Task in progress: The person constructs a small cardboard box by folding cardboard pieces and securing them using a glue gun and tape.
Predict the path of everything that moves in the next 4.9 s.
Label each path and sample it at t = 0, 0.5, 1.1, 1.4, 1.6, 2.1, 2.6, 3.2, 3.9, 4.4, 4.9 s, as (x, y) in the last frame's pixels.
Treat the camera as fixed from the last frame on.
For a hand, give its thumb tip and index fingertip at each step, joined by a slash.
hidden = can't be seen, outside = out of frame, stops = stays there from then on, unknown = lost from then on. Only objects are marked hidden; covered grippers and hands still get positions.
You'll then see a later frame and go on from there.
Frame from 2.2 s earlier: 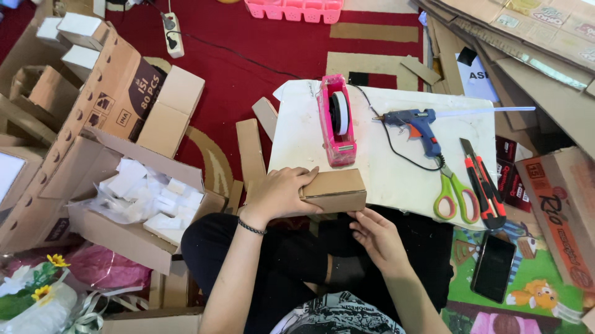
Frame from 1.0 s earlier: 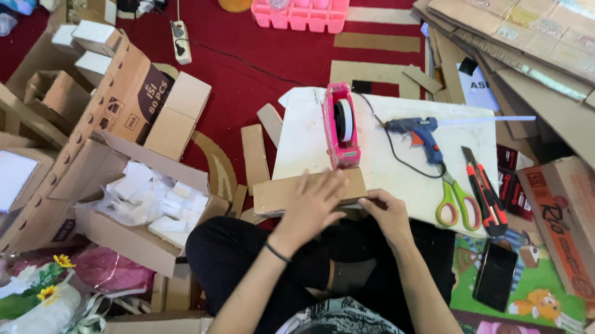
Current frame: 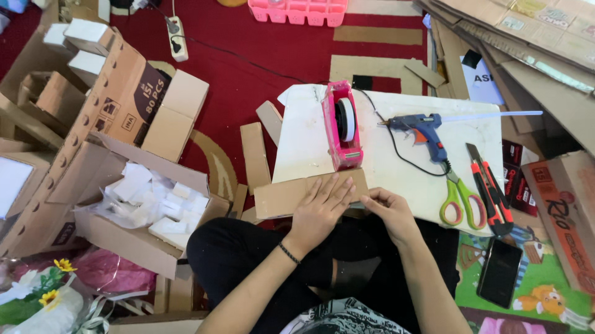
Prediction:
long brown cardboard box: (311, 193) (310, 194) (310, 193) (310, 195) (311, 194) (310, 194) (309, 196) (298, 196) (299, 207) (298, 224) (310, 216)
left hand: (349, 204)/(355, 188) (349, 204)/(355, 188) (352, 208)/(350, 180) (333, 215)/(319, 166) (326, 212)/(320, 172) (323, 211)/(322, 172) (322, 213)/(323, 173) (311, 218)/(312, 174) (313, 231)/(313, 184) (311, 250)/(319, 204) (317, 233)/(327, 206)
right hand: (361, 197)/(360, 198) (361, 195)/(362, 197) (356, 187)/(354, 193) (355, 188)/(353, 192) (364, 187)/(362, 197) (356, 173)/(353, 176) (360, 171)/(355, 174) (356, 176)/(355, 156) (354, 165)/(354, 155) (356, 154)/(353, 145) (379, 207)/(356, 206)

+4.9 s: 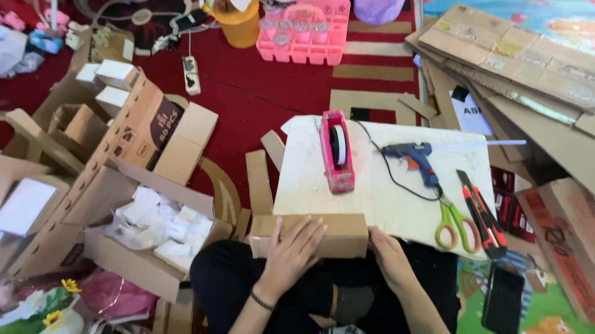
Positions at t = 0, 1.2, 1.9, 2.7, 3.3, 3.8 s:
long brown cardboard box: (309, 236) (309, 231) (307, 232) (306, 230) (307, 214) (307, 214)
left hand: (315, 253)/(324, 225) (329, 249)/(325, 207) (327, 249)/(322, 211) (322, 242)/(323, 212) (327, 236)/(323, 205) (330, 232)/(319, 191)
right hand: (375, 227)/(353, 227) (360, 233)/(351, 231) (358, 228)/(359, 244) (355, 215)/(348, 218) (357, 223)/(356, 218) (372, 189)/(370, 181)

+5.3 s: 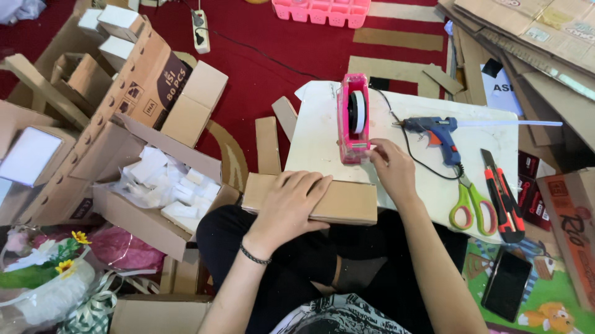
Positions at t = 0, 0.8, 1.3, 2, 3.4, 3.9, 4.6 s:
long brown cardboard box: (310, 199) (311, 207) (310, 208) (310, 203) (307, 187) (312, 181) (314, 178)
left hand: (325, 230)/(329, 183) (324, 231)/(327, 188) (324, 232)/(326, 187) (318, 222)/(325, 186) (316, 198)/(321, 172) (322, 205)/(328, 163) (318, 199)/(328, 158)
right hand: (366, 151)/(371, 142) (361, 151)/(359, 156) (359, 154)/(357, 157) (362, 153)/(359, 156) (353, 110)/(350, 90) (338, 107)/(352, 84) (367, 111)/(379, 86)

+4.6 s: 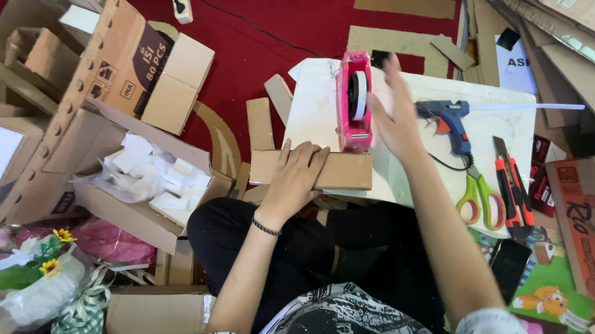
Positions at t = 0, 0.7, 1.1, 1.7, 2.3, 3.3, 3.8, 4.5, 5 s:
long brown cardboard box: (311, 171) (306, 172) (306, 172) (306, 172) (299, 184) (291, 248) (294, 246) (296, 231) (292, 224)
left hand: (316, 193)/(326, 149) (368, 132)/(357, 132) (366, 130)/(363, 131) (370, 131)/(358, 131) (342, 215)/(337, 169) (319, 282)/(337, 242) (323, 269)/(338, 232) (324, 241)/(343, 237) (324, 244)/(341, 237)
right hand: (372, 97)/(386, 67) (358, 144)/(360, 146) (363, 142)/(362, 146) (359, 152)/(359, 153) (354, 163)/(357, 165) (377, 223)/(362, 233) (362, 239)/(361, 240) (368, 235)/(370, 240) (361, 234)/(378, 225)

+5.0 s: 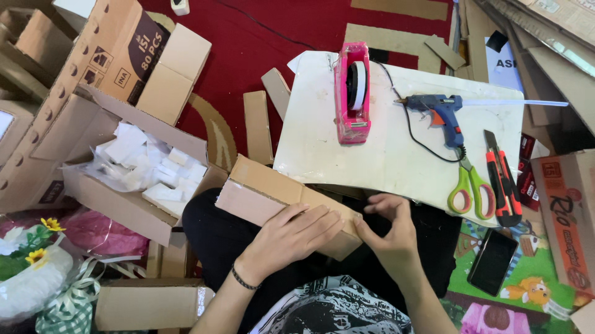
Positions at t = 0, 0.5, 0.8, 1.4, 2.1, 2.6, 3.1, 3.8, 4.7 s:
long brown cardboard box: (290, 208) (302, 200) (353, 184) (357, 169) (357, 169) (357, 169) (357, 169) (357, 161) (357, 161)
left hand: (322, 227)/(339, 220) (333, 217)/(350, 209) (315, 225)/(315, 162) (337, 141)/(336, 120) (353, 127)/(347, 125) (353, 127)/(345, 126) (347, 181)/(343, 133) (336, 182)/(339, 142) (336, 180)/(340, 143)
right hand: (357, 220)/(374, 211) (361, 218)/(353, 205) (408, 179)/(396, 175) (380, 113)/(382, 112) (360, 112)/(363, 116) (363, 167)/(363, 171) (356, 191)/(353, 189) (353, 189)/(351, 190) (351, 189)/(350, 190)

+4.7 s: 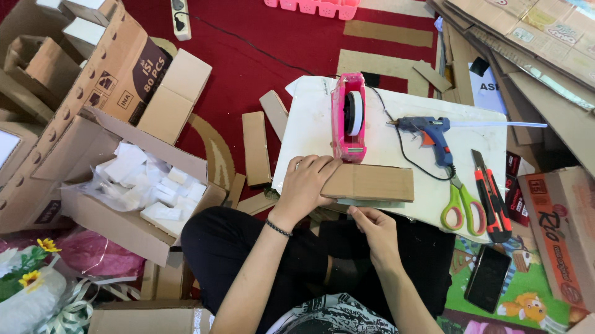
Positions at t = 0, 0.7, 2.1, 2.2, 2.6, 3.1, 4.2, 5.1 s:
long brown cardboard box: (355, 182) (355, 183) (354, 184) (354, 183) (358, 185) (353, 226) (347, 227) (346, 226)
left hand: (335, 201)/(338, 164) (334, 200)/(339, 164) (332, 202)/(339, 164) (332, 201)/(339, 163) (333, 209)/(340, 166) (323, 241)/(338, 202) (328, 249)/(334, 208) (330, 244)/(337, 208)
right hand: (350, 209)/(349, 210) (348, 203)/(349, 205) (380, 180)/(385, 184) (386, 163)/(386, 159) (367, 156)/(368, 150) (365, 153)/(365, 146) (352, 197)/(352, 192) (349, 214)/(370, 192)

